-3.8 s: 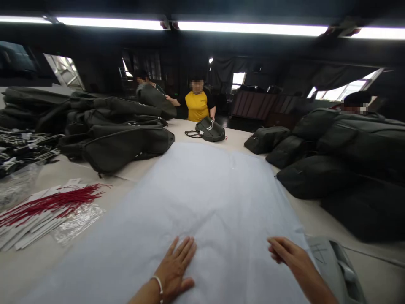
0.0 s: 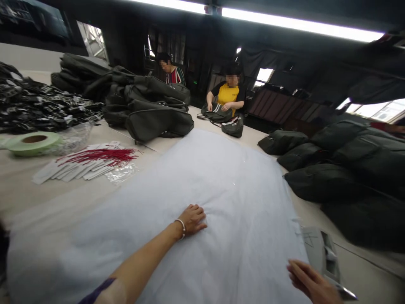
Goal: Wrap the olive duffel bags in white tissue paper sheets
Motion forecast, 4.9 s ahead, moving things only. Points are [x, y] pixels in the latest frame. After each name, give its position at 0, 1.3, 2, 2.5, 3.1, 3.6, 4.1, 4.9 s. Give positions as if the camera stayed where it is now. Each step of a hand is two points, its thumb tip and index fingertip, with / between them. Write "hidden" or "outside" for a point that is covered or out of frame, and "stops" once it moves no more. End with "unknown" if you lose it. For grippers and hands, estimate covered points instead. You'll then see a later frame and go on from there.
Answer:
white tissue paper sheet: [190, 215] [192, 203] [197, 197] [184, 209] [180, 214] [175, 220] stops
left hand: [205, 227]/[203, 220] [206, 200]/[210, 188] [195, 210]/[202, 195] outside outside outside outside outside

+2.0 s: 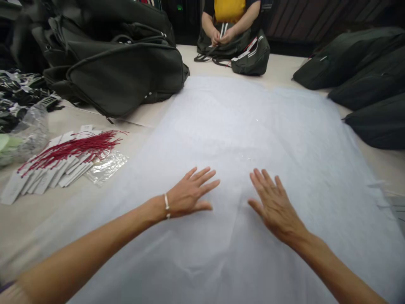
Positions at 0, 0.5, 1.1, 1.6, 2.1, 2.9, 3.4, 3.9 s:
white tissue paper sheet: [215, 186] [199, 200] [194, 217] [186, 239] [191, 233] [190, 227] [200, 221] [188, 212]
left hand: [216, 207]/[222, 182] outside outside outside outside outside outside outside
right hand: [248, 196]/[251, 172] [253, 294]/[256, 252] outside outside outside outside outside outside

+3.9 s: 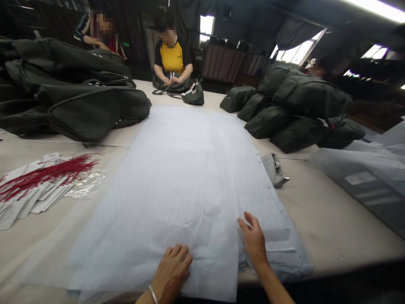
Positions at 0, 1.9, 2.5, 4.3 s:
white tissue paper sheet: [171, 194] [176, 194] [186, 191] [179, 193]
left hand: [184, 271]/[191, 261] [185, 273]/[189, 259] [193, 272]/[191, 265] [187, 268]/[190, 257]
right hand: [236, 219]/[238, 215] [284, 189]/[289, 192] [202, 198]/[202, 194] unknown

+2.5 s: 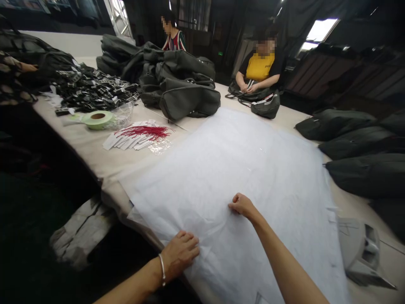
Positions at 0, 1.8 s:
left hand: [194, 261]/[195, 253] [191, 252]/[198, 246]

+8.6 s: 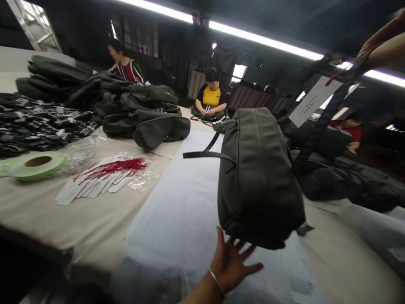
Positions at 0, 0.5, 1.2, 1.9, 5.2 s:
olive duffel bag with white stripes: [258, 177] [240, 182] [257, 195] [231, 176] [224, 186]
left hand: [214, 225]/[241, 228] [173, 189]/[189, 186] [215, 202]/[220, 200] [219, 203]/[217, 199] [176, 173]/[179, 174]

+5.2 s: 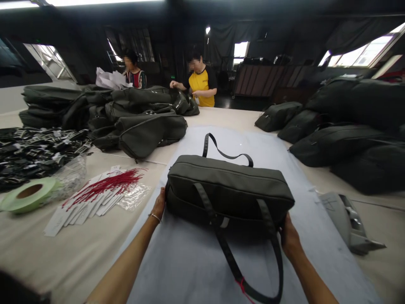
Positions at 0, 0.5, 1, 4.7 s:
olive duffel bag with white stripes: [228, 194] [219, 203] [207, 221] [221, 195]
left hand: [164, 185]/[170, 184] outside [199, 206]/[201, 206] unknown
right hand: [288, 211]/[280, 207] [277, 295]/[265, 285] [286, 201]/[285, 203] [232, 156]/[233, 149]

